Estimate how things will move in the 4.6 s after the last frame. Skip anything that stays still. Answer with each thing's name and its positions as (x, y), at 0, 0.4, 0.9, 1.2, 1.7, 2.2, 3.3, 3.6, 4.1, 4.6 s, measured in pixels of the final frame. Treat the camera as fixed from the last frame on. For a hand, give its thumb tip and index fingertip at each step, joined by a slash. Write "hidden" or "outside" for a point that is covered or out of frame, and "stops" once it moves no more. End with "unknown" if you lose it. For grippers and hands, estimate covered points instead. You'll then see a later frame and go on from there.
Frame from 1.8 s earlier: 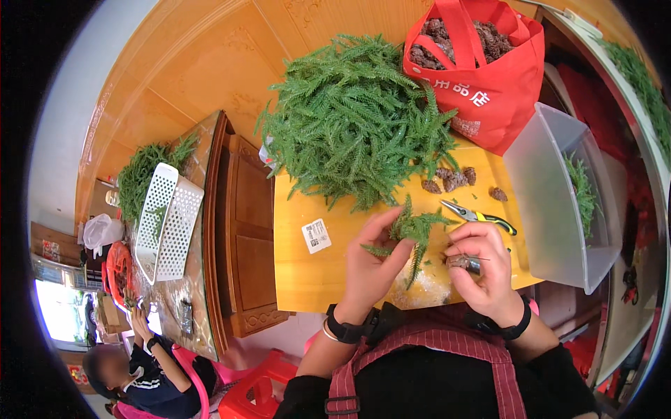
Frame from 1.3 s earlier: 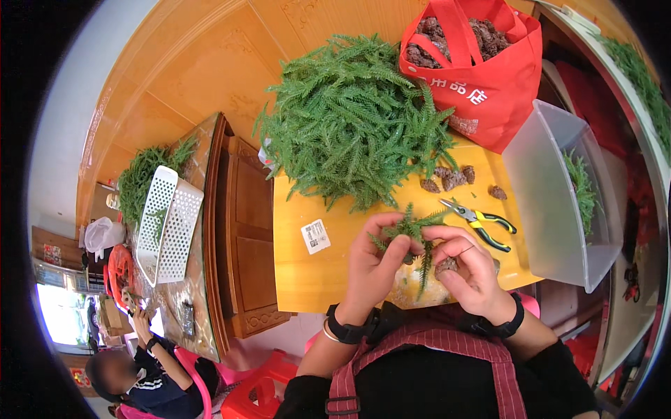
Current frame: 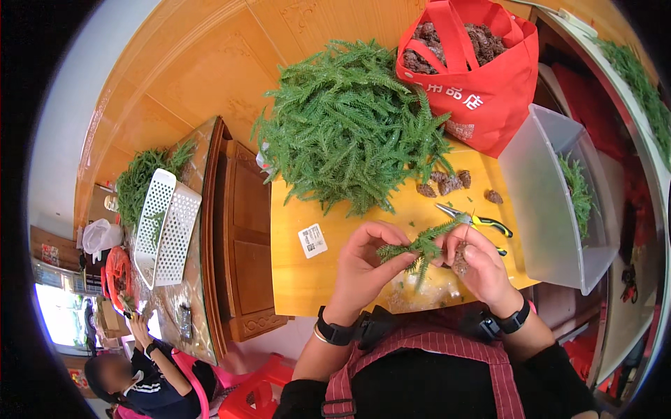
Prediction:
green artificial pine sprig: (421, 246) (412, 243) (412, 235) (397, 233) (395, 228) (409, 238) (418, 246) (422, 256) (417, 256) (413, 252)
small brown pine cone: (460, 263) (489, 254) (464, 295) (467, 254) (415, 274) stops
yellow and black needle-nose pliers: (471, 221) (471, 221) (471, 221) (471, 221) (471, 221) (471, 221) (471, 221) (471, 221) (469, 226) (505, 204)
left hand: (411, 259)/(396, 242) (409, 252)/(393, 237) (410, 255)/(395, 241) (396, 245)/(394, 223) (382, 244)/(383, 219) (410, 251)/(406, 220) (416, 253)/(416, 224) (421, 263)/(416, 239) (415, 261)/(407, 241) (411, 252)/(398, 232)
right hand: (468, 248)/(448, 257) (510, 232)/(480, 242) (452, 298)/(455, 284) (461, 258)/(464, 246) (435, 259)/(440, 252) (436, 248)/(430, 238) (431, 264)/(429, 243) (450, 262)/(449, 236) (483, 242)/(487, 229) (507, 237)/(494, 206)

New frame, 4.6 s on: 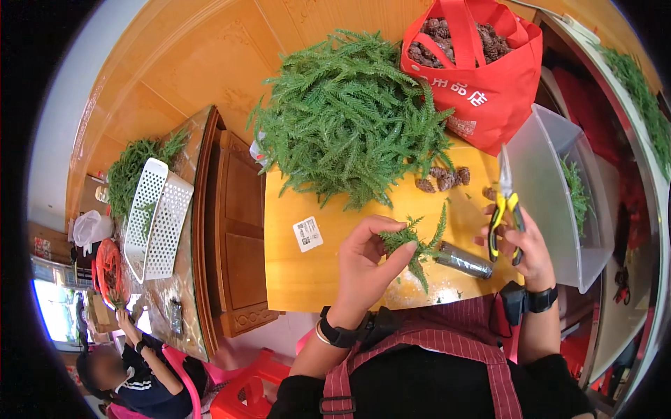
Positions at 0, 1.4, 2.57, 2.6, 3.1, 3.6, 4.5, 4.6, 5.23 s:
green artificial pine sprig: (415, 246) (423, 257) (420, 267) (419, 267) (411, 248) (400, 249) (419, 256) (419, 258) (417, 250)
yellow and black needle-nose pliers: (506, 201) (443, 257) (438, 259) (437, 259) (452, 216) stops
left hand: (413, 247)/(401, 225) (418, 264)/(410, 241) (410, 259)/(410, 243) (409, 259)/(409, 242) (411, 262)/(400, 219) (382, 255)/(399, 226) (425, 274)/(415, 237) (423, 272)/(415, 240) (415, 255)/(415, 227)
right hand: (508, 234)/(495, 202) (453, 277)/(458, 262) (450, 279)/(457, 265) (449, 279)/(456, 265) (461, 242)/(473, 230) (465, 236)/(466, 220) (432, 258)/(440, 242) (433, 263)/(439, 244) (430, 262)/(432, 246)

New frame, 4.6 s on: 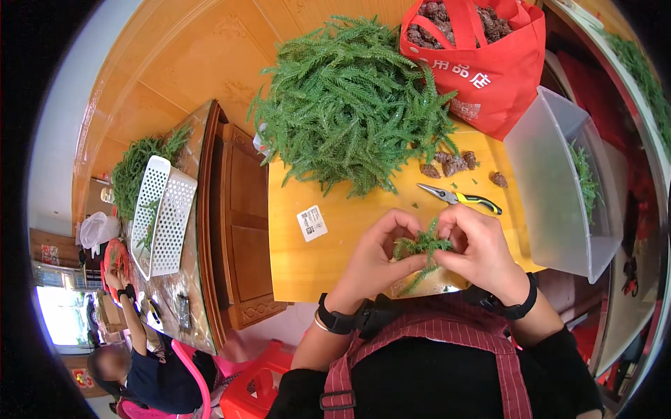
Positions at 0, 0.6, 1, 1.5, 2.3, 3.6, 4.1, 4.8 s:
green artificial pine sprig: (425, 245) (422, 237) (422, 238) (415, 248) (377, 224) (422, 248) (428, 246) (416, 226)
small brown pine cone: hidden hidden hidden hidden (426, 245) (438, 259) (439, 257) hidden
left hand: (428, 260)/(420, 227) (421, 243)/(420, 213) (419, 239)/(422, 216) (414, 225)/(416, 217) (366, 231)/(361, 217) (416, 256)/(412, 246) (422, 256)/(421, 240) (416, 251)/(415, 242)
right hand: (439, 250)/(444, 231) (436, 250)/(438, 233) (436, 243)/(435, 215) (436, 240)/(421, 230) (430, 253)/(430, 230) (444, 272)/(454, 243) (446, 266)/(461, 233) (453, 249)/(447, 212)

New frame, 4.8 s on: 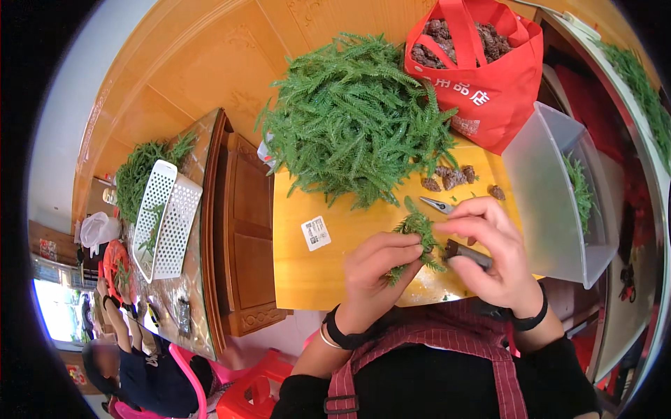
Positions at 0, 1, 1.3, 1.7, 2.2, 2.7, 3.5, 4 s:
green artificial pine sprig: (417, 237) (418, 243) (421, 247) (419, 243) (413, 225) (412, 223) (411, 220) (412, 238)
right hand: (453, 257)/(447, 223) (441, 251)/(432, 236) (443, 255)/(441, 243) (435, 250)/(442, 242) (436, 244)/(441, 234) (440, 245)/(441, 240) (442, 243)/(447, 232) (470, 235)/(476, 221)

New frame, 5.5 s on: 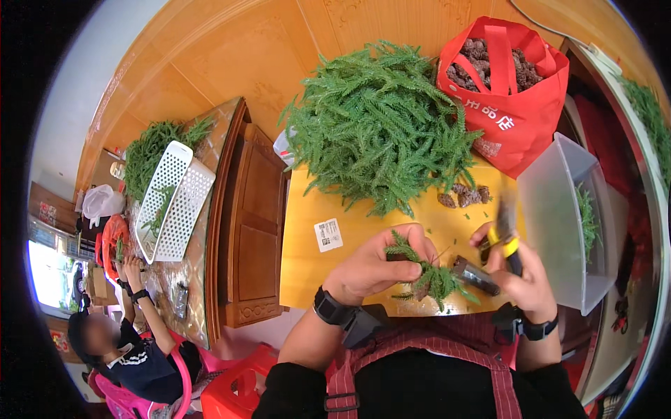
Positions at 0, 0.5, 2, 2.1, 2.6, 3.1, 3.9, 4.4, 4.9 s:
green artificial pine sprig: (428, 277) (419, 278) (404, 240) (410, 244) (414, 263) (399, 206) (417, 268) (416, 272) (401, 208)
small brown pine cone: (418, 291) (408, 291) (414, 255) (411, 261) (404, 277) (404, 278) (404, 278) (402, 282) hidden
yellow and black needle-nose pliers: (504, 239) (471, 267) (470, 253) (470, 254) (471, 261) (470, 248) (467, 262) (470, 264) (473, 243)
left hand: (419, 274)/(417, 257) (411, 267)/(408, 255) (414, 248)/(405, 237) (413, 252)/(404, 239) (410, 261)/(403, 246) (404, 231)/(408, 228) (409, 253)/(405, 247) (409, 257)/(406, 249) (413, 239)/(415, 231)
right hand: (495, 280)/(489, 268) (492, 287)/(479, 275) (486, 277)/(480, 263) (487, 277)/(479, 264) (487, 281)/(481, 269) (475, 275)/(480, 258) (481, 286)/(469, 275) (480, 286)/(473, 278) (487, 271)/(482, 259)

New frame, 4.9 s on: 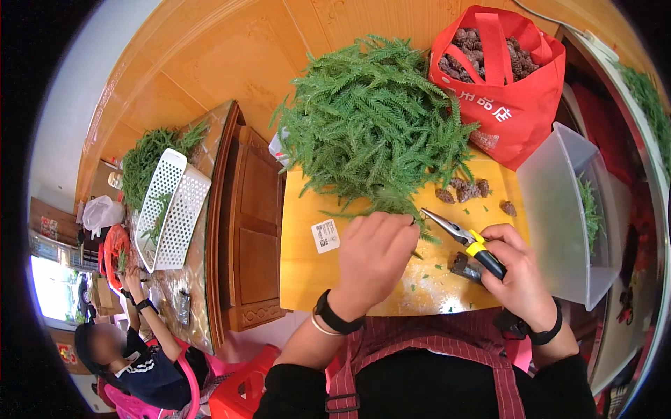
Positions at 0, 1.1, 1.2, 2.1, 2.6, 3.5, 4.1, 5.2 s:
green artificial pine sprig: (396, 208) (413, 269) (413, 272) (403, 249) (389, 238) (401, 258) (400, 262) (401, 246)
small brown pine cone: hidden (399, 278) (399, 280) (399, 266) (395, 267) (389, 269) (386, 272) hidden
yellow and black needle-nose pliers: (472, 243) (465, 260) (466, 261) (464, 260) (463, 257) (462, 264) stops
left hand: (410, 239)/(412, 231) (404, 253)/(413, 238) (404, 257)/(413, 244) (413, 243)/(412, 240) (415, 240)/(409, 237) (413, 246)/(405, 249) (410, 251)/(403, 253) (408, 236)/(408, 235)
right hand: (488, 269)/(482, 257) (475, 286)/(467, 271) (477, 285)/(469, 272) (474, 287)/(469, 275) (470, 283)/(467, 272) (470, 291)/(464, 277) (471, 290)/(466, 276) (463, 297)/(461, 289)

